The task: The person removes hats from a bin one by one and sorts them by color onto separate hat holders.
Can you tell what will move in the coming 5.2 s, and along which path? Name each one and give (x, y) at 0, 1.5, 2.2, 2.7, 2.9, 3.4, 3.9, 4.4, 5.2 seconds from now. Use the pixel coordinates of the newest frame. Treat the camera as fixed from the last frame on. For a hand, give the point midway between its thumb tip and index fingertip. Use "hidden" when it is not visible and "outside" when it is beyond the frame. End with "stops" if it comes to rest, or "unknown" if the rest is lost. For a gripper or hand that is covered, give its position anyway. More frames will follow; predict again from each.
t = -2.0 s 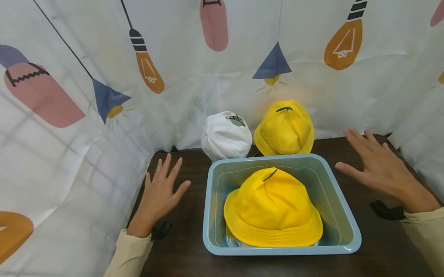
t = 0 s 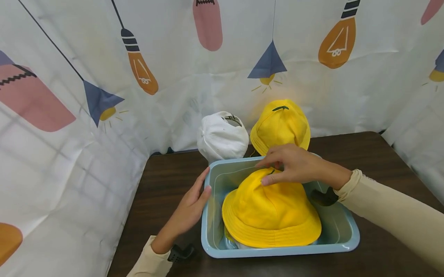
yellow bucket hat with green sprout: (271, 209) (268, 208) (270, 203) (274, 196) (276, 193) (281, 185) (287, 174) (293, 154) (308, 130)
right hand: (254, 178) (264, 179) (276, 171) (284, 163) (286, 158) (294, 144) (301, 127) (310, 109) (331, 79)

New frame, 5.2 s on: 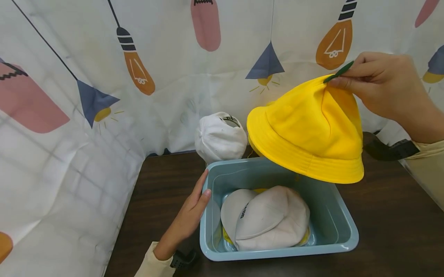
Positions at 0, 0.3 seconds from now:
yellow bucket hat with green sprout: (308, 131) (306, 121)
right hand: (330, 80) (331, 68)

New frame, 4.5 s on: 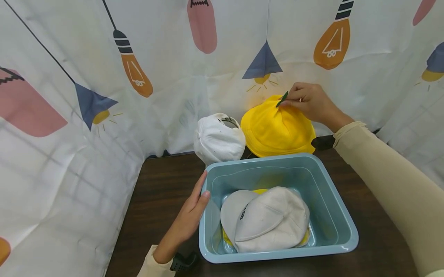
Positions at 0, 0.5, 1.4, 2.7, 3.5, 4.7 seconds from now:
left hand: (200, 183) (200, 183) (200, 182) (240, 141) (259, 125) (261, 130)
right hand: (277, 104) (272, 106) (270, 107) (297, 104) (296, 120) (295, 127)

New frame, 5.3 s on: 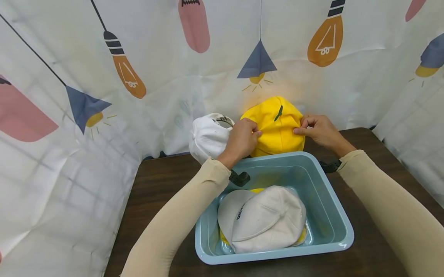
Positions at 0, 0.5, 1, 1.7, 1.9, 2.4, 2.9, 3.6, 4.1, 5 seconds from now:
left hand: (254, 136) (254, 139) (254, 140) (255, 139) (255, 139) (255, 139) (255, 141) (252, 135) (215, 138) (195, 179)
right hand: (291, 132) (291, 136) (290, 136) (290, 137) (290, 136) (290, 137) (289, 138) (292, 133) (275, 142) (266, 219)

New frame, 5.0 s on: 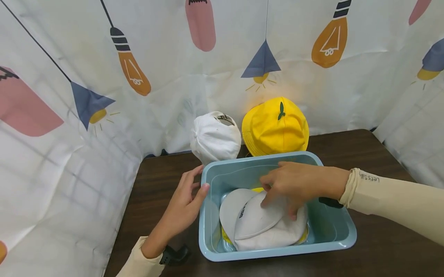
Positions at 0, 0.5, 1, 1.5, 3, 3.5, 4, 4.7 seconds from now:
white baseball cap: (264, 220) (264, 221) (264, 221) (265, 220) (265, 219) (272, 214) (278, 201) (278, 166)
right hand: (270, 217) (268, 215) (271, 223) (270, 219) (276, 209) (277, 193) (278, 173) (280, 126)

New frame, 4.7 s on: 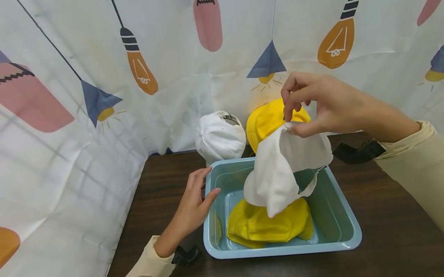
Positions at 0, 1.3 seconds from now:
white baseball cap: (283, 165) (239, 102)
right hand: (286, 126) (238, 60)

